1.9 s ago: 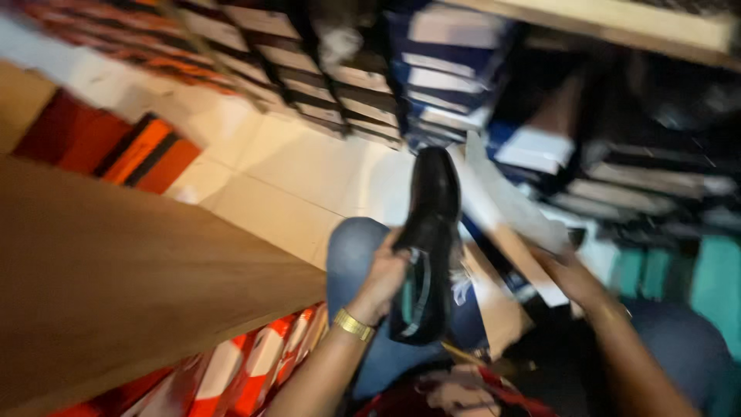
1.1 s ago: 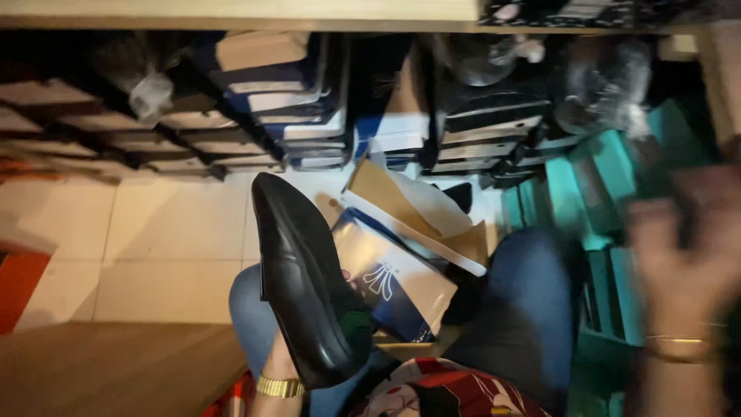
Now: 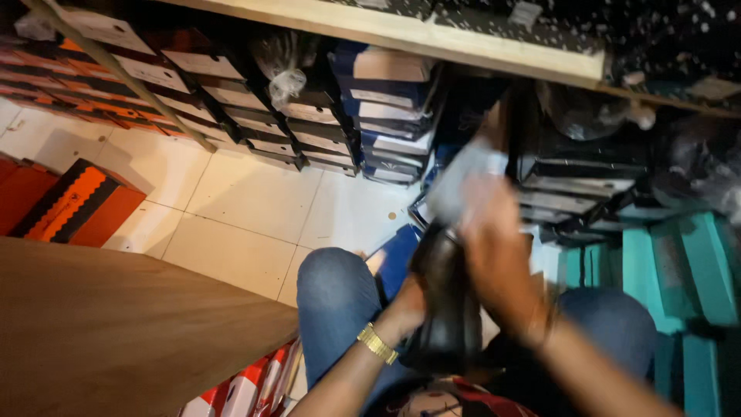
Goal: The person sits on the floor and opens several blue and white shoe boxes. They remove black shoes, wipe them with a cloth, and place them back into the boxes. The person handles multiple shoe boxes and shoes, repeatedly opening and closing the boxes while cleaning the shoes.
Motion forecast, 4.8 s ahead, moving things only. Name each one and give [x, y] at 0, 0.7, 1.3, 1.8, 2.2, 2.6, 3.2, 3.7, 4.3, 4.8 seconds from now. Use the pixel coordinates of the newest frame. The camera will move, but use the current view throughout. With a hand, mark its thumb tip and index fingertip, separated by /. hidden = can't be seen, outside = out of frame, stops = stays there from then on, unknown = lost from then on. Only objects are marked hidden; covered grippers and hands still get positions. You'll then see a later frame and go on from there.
black leather shoe: [446, 295] [442, 237] [392, 199] [346, 190] [274, 222] [285, 255] [271, 256] [277, 260] [292, 245] [284, 254]
blue and white shoe box: [493, 238] [493, 238] [493, 238] [493, 238] [493, 238] [493, 238] [466, 230] [468, 235] [447, 240] [433, 243]
pale wiping cloth: [463, 180] [493, 219] [454, 241] [507, 290] hidden hidden hidden hidden hidden hidden
white tissue paper: [501, 237] [501, 237] [501, 237] [501, 237] [501, 237] [501, 237] hidden hidden [462, 209] [447, 217]
left hand: [418, 258]/[426, 253] [439, 229]/[441, 202] [417, 232]/[433, 213] [361, 204]/[371, 172] [286, 217]/[313, 199] [295, 252]/[324, 236] [289, 255]/[313, 239] [298, 258]/[320, 244] [303, 239]/[330, 228] [291, 248]/[327, 237]
right hand: [471, 226]/[465, 191] [484, 264]/[500, 216] [454, 268]/[455, 229] [532, 319]/[522, 275] unknown

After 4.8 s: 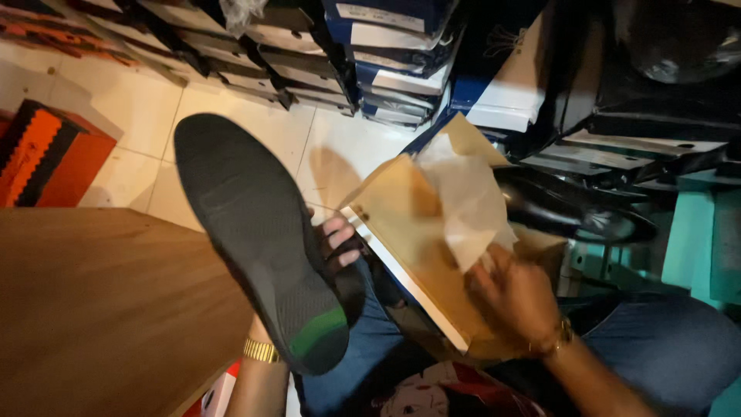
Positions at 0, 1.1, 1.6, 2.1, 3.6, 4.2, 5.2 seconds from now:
black leather shoe: [262, 241] [388, 228] [360, 239] [372, 244] [374, 237] [407, 217] [468, 265]
black leather shoe: [570, 208] [570, 208] [504, 231] [442, 199] [451, 238] [411, 301] [411, 301]
blue and white shoe box: [446, 237] [437, 265] stops
white tissue paper: [465, 203] [469, 326] [469, 326] [469, 326] [469, 326] hidden [405, 299]
left hand: [271, 231]/[313, 219] [370, 218]/[379, 223] [375, 245]/[376, 246] [375, 237]/[394, 237] [400, 266]/[402, 255] [442, 233]/[433, 218] [404, 312]/[408, 293]
right hand: [473, 277]/[485, 270] [478, 271]/[499, 261] [577, 242]/[567, 229] [500, 234]/[504, 215] [505, 266]/[492, 215] [430, 343]/[444, 249] [533, 326]/[504, 258]

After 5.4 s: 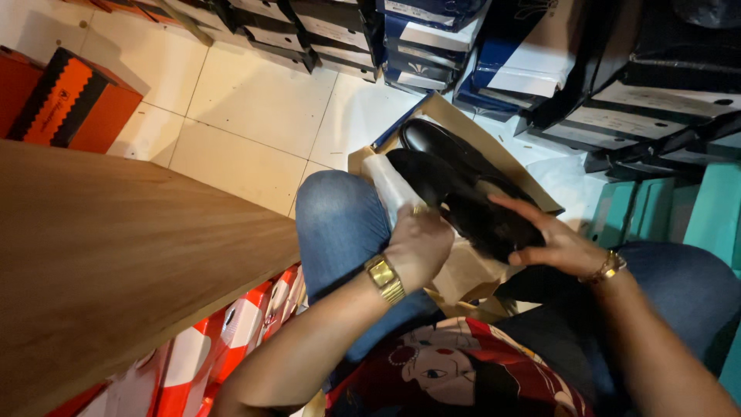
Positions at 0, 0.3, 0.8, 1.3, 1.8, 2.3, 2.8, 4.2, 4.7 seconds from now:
black leather shoe: [463, 206] [449, 204] [444, 209] [434, 216] [433, 218] [431, 221] [428, 219] [432, 208] [431, 210]
black leather shoe: [457, 160] [457, 160] [457, 160] [464, 171] [476, 164] [474, 162] [473, 146] [474, 165] [471, 175]
white tissue paper: [423, 226] [424, 237] [432, 256] stops
left hand: [438, 253]/[439, 250] [439, 236]/[437, 228] [449, 218]/[455, 192] [447, 213]/[452, 208] [439, 215]/[445, 212] [448, 223]/[443, 213] [452, 224]/[452, 218] [464, 224]/[461, 223] [473, 223]/[471, 223]
right hand: [512, 270]/[494, 208] [497, 271]/[478, 211] [487, 269]/[477, 217] [506, 252]/[496, 232] [521, 214]/[523, 210] [510, 244]/[519, 217] [513, 229]/[512, 209] [527, 193]/[543, 203] [524, 203]/[537, 206]

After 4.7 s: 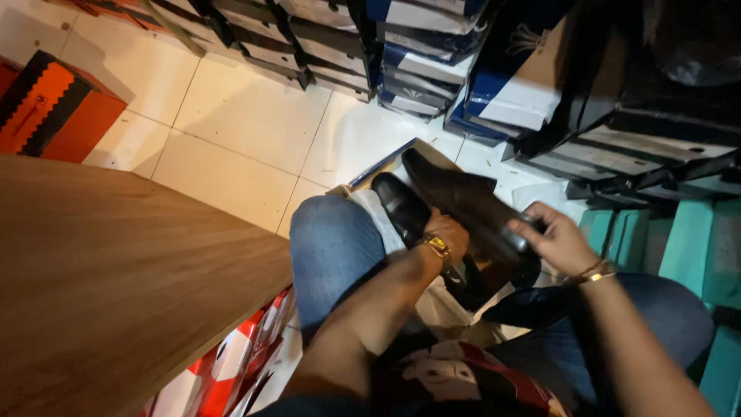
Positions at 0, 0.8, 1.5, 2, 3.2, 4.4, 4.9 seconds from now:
black leather shoe: [469, 208] [461, 203] [455, 204] [446, 202] [460, 204] hidden hidden
blue and white shoe box: [438, 229] [438, 229] [438, 229] [438, 229] [438, 229] [447, 226] [464, 235]
white tissue paper: [382, 222] [382, 222] [382, 222] [382, 222] [413, 262] [514, 261] [538, 220]
left hand: [463, 246]/[461, 246] [451, 251]/[455, 242] [444, 253]/[448, 249] [447, 253]/[445, 251] [421, 209]/[420, 192] [458, 240]/[470, 191] [416, 181]/[395, 150]
right hand: [514, 231]/[526, 234] [494, 234]/[493, 214] [465, 241]/[491, 205] [453, 248]/[471, 204] [500, 222]/[519, 203] [519, 255]/[518, 271] [525, 270]/[546, 239]

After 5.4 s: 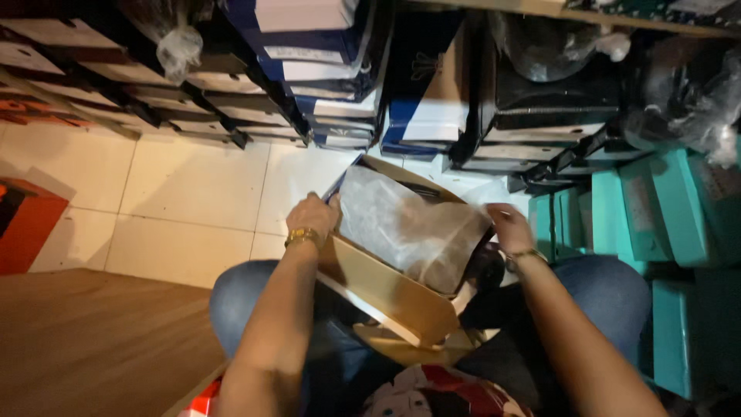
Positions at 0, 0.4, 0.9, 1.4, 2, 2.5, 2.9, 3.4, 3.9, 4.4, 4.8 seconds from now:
blue and white shoe box: [399, 246] [401, 245] [410, 225] [411, 216] [404, 236] [400, 247] [396, 251] [400, 247] [402, 243] [393, 255] [398, 254]
left hand: [339, 201]/[319, 211] [335, 195]/[321, 210] [340, 212]/[324, 188] [330, 222]/[329, 203] [311, 250]/[310, 244] [441, 210]/[417, 189] [444, 242]/[413, 228] [447, 221]/[415, 222] [473, 218]/[453, 215] [444, 211]/[428, 215] [376, 200]/[362, 207]
right hand: [484, 220]/[487, 222] [453, 312]/[453, 304] [484, 263]/[485, 259] [544, 222]/[525, 230] [495, 239]/[489, 243] [467, 238]/[481, 239] [462, 233]/[475, 238] [473, 217]/[480, 216] [476, 212]/[481, 202] [471, 215]/[463, 220] [459, 217]/[457, 227]

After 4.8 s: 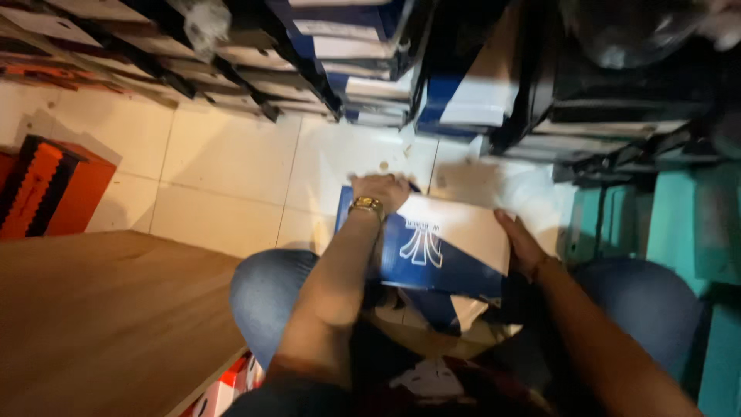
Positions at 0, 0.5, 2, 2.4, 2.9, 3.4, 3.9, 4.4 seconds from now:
blue and white shoe box: [426, 243] [448, 253] [483, 73] stops
blue and white shoe box: [446, 310] [446, 310] [446, 310] [411, 264] [416, 278] [413, 279] [410, 280] [406, 279]
left hand: [407, 186]/[392, 191] [389, 163]/[375, 152] [358, 111]/[349, 101] [346, 112]/[348, 97] [340, 112]/[343, 94] [392, 151]/[387, 136] [420, 210]/[418, 201] [435, 250]/[433, 237]
right hand: [495, 211]/[492, 219] [509, 231]/[528, 233] [474, 154]/[467, 163] [448, 265]/[469, 266] [456, 281]/[450, 287] [422, 307]/[417, 299] [415, 263]/[411, 249] [424, 255]/[425, 258]

